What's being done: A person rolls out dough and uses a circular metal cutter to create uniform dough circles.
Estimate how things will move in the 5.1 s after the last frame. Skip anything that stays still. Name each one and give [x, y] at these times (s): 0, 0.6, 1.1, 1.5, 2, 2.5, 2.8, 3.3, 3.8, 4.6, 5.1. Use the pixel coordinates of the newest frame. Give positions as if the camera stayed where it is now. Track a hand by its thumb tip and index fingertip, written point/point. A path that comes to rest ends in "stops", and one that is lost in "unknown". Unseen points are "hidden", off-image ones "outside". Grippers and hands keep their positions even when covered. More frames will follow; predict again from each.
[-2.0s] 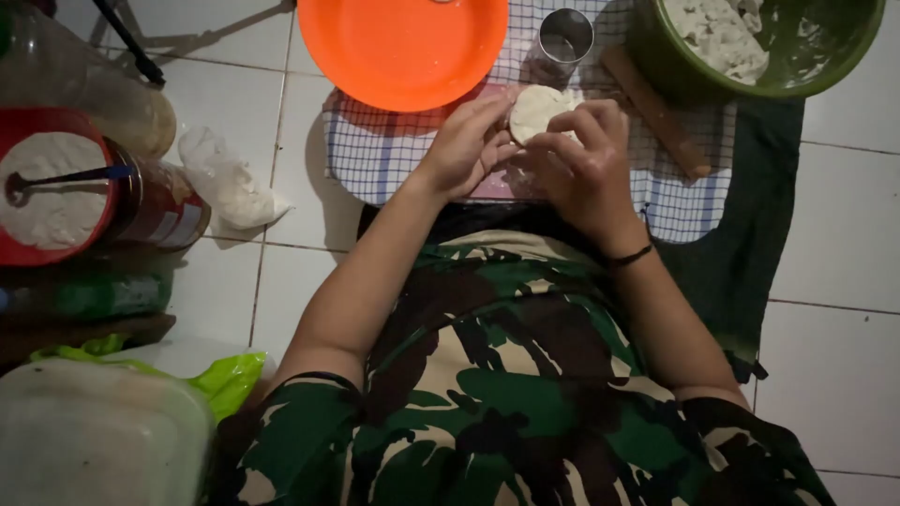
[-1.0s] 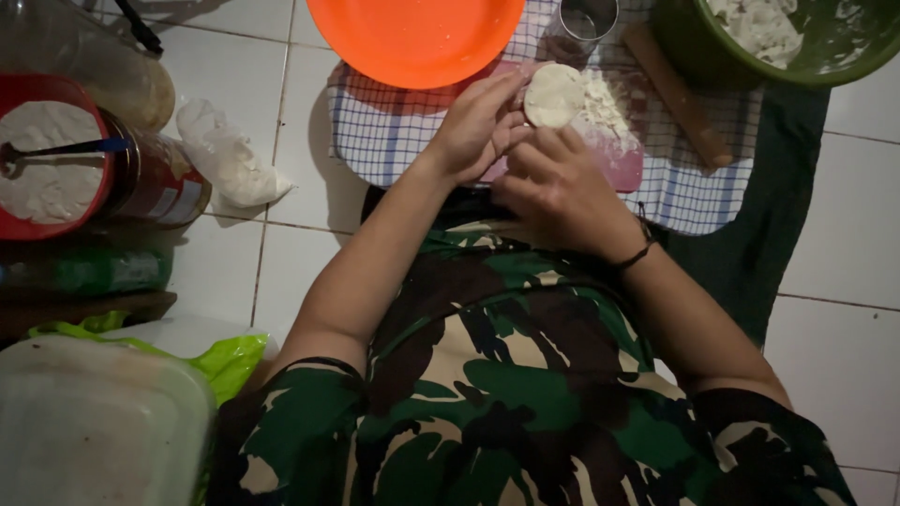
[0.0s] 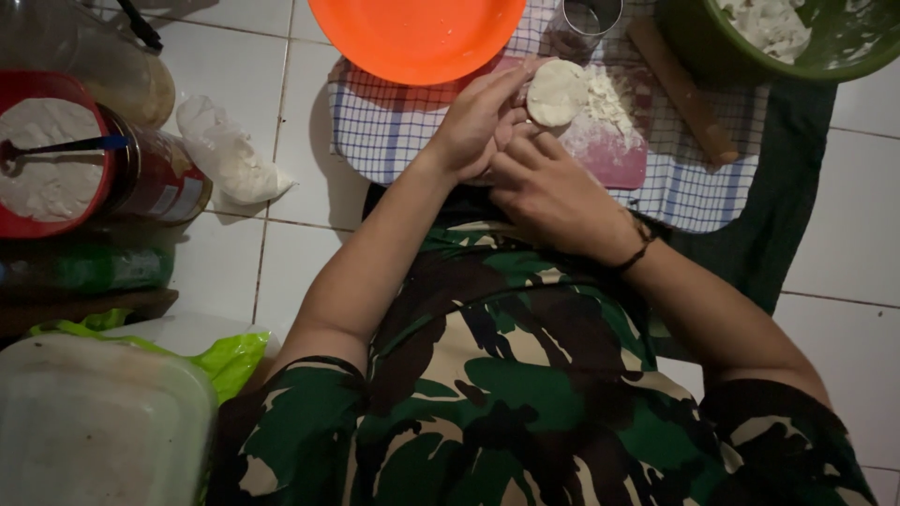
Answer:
round piece of dough: [557, 93] [554, 93] [555, 89] [557, 86] [558, 84] [558, 87] [554, 85] [549, 92] [550, 91] [555, 111] [559, 113]
left hand: [518, 71]/[553, 64] [517, 72]/[554, 62] [518, 69]/[553, 57] [518, 67]/[556, 52] [521, 63]/[558, 49] [520, 65]/[559, 53] [518, 69]/[554, 54] [515, 71]/[551, 61] [548, 127]/[553, 49] [552, 106]/[552, 92] [557, 104]/[565, 88]
right hand: [502, 209]/[496, 188] [575, 100]/[569, 91] [570, 110]/[566, 111] [512, 205]/[508, 172] [514, 188]/[497, 174] [491, 218]/[486, 179] [522, 159]/[518, 149] [564, 115]/[550, 104] [575, 103]/[580, 73] [574, 99]/[578, 86] [569, 110]/[572, 94]

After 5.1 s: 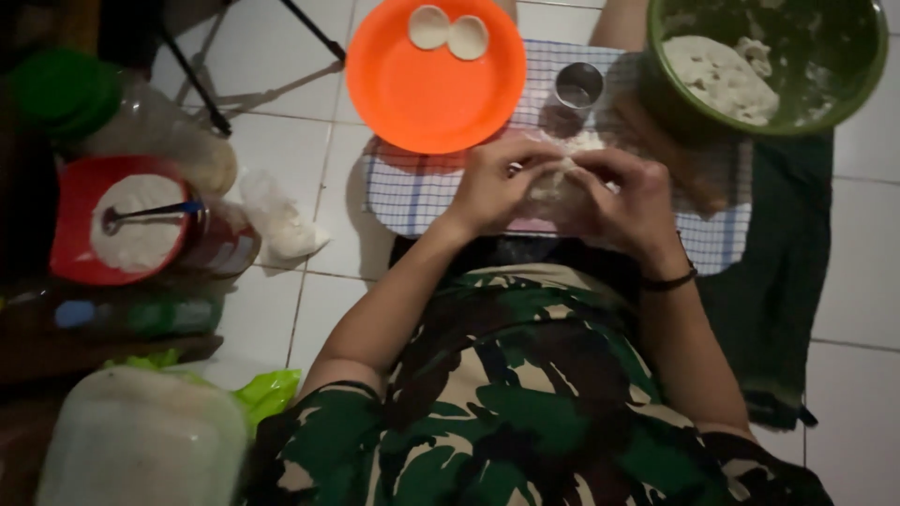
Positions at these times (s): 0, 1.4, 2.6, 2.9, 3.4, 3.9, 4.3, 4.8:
left hand: [558, 167]/[564, 153] [558, 155]/[557, 127] [568, 176]/[567, 137] [556, 180]/[563, 143] [556, 171]/[549, 134] [543, 159]/[547, 153] [568, 186]/[566, 147] [550, 165]/[555, 143]
right hand: [571, 172]/[572, 158] [569, 161]/[575, 151] [583, 161]/[580, 160] [589, 157]/[585, 149] [570, 171]/[571, 165] [555, 178]/[569, 156] [579, 165]/[580, 161] [569, 166]/[570, 165]

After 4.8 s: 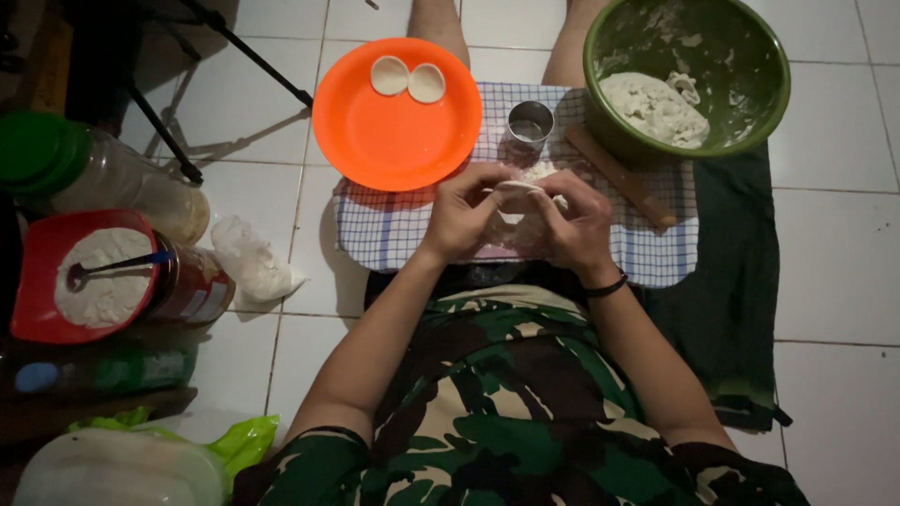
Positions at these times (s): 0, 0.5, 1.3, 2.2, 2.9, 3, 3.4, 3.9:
left hand: [511, 191]/[513, 170] [517, 193]/[519, 184] [516, 186]/[514, 173] [504, 204]/[517, 171] [529, 209]/[524, 172] [516, 202]/[520, 182] [519, 206]/[523, 195] [513, 190]/[514, 168]
right hand: [528, 190]/[529, 189] [520, 197]/[523, 189] [528, 189]/[531, 189] [521, 193]/[523, 192] [545, 183]/[541, 179] [552, 180]/[546, 176] [530, 196]/[530, 191] [528, 189]/[535, 179]

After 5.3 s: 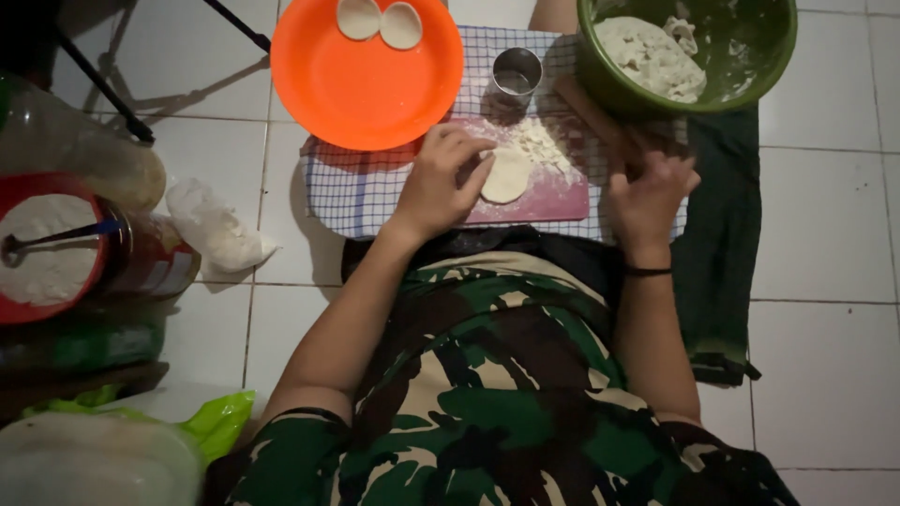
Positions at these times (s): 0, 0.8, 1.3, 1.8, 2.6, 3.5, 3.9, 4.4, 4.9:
wooden rolling pin: [607, 128] [577, 129] [510, 173] [504, 172] [511, 165] [508, 149] [509, 145] [514, 160] [509, 165]
left hand: [493, 165]/[495, 149] [484, 148]/[482, 140] [478, 182]/[474, 164] [476, 178]/[475, 170] [477, 171]/[469, 163] [469, 148]/[463, 145] [470, 137]/[459, 151] [476, 166]/[456, 170] [475, 169]/[471, 161]
right hand: [616, 175]/[635, 167] [593, 163]/[605, 140] [535, 186]/[530, 170] [534, 181]/[534, 163] [546, 169]/[555, 156] [551, 142]/[564, 148] [552, 130]/[564, 140] [555, 167]/[566, 171] [545, 160]/[558, 145]

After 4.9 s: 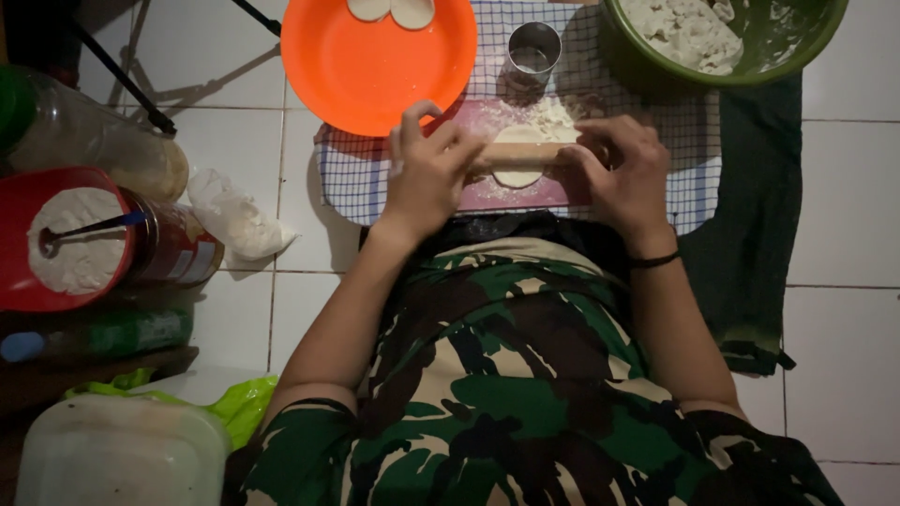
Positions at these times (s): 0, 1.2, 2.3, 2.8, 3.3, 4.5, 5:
wooden rolling pin: [522, 155] [523, 174] [519, 160] [519, 141] [519, 132] [517, 142] [519, 167]
left hand: [488, 159]/[483, 151] [496, 187]/[484, 181] [493, 148]/[476, 152] [494, 102]/[478, 106] [489, 84]/[476, 87] [492, 106]/[480, 106] [496, 164]/[481, 158]
right hand: [560, 147]/[574, 132] [553, 179]/[565, 172] [561, 155]/[560, 149] [564, 111]/[566, 106] [565, 94]/[570, 92] [560, 122]/[557, 67] [556, 163]/[549, 134]

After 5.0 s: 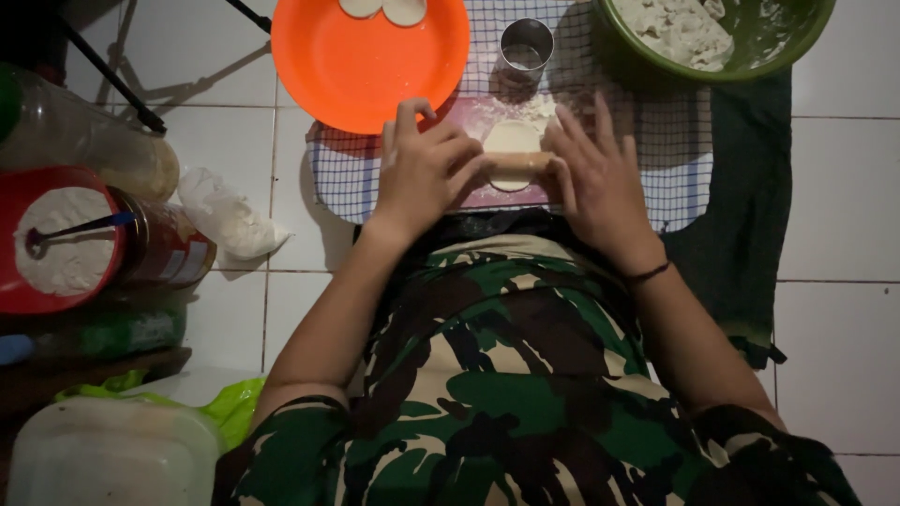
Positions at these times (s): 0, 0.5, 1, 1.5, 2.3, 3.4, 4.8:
wooden rolling pin: [515, 166] [514, 183] [543, 154] [608, 96] [606, 103] [603, 103] [613, 95]
left hand: [491, 163]/[476, 156] [490, 187]/[472, 196] [446, 132]/[454, 129] [517, 145]/[523, 115] [506, 173]/[526, 143] [506, 134]/[505, 106] [486, 165]/[481, 159]
right hand: [552, 162]/[544, 133] [549, 192]/[542, 170] [584, 169]/[580, 149] [635, 129]/[639, 133] [629, 142]/[634, 148] [637, 151]/[638, 116] [628, 133]/[639, 128]

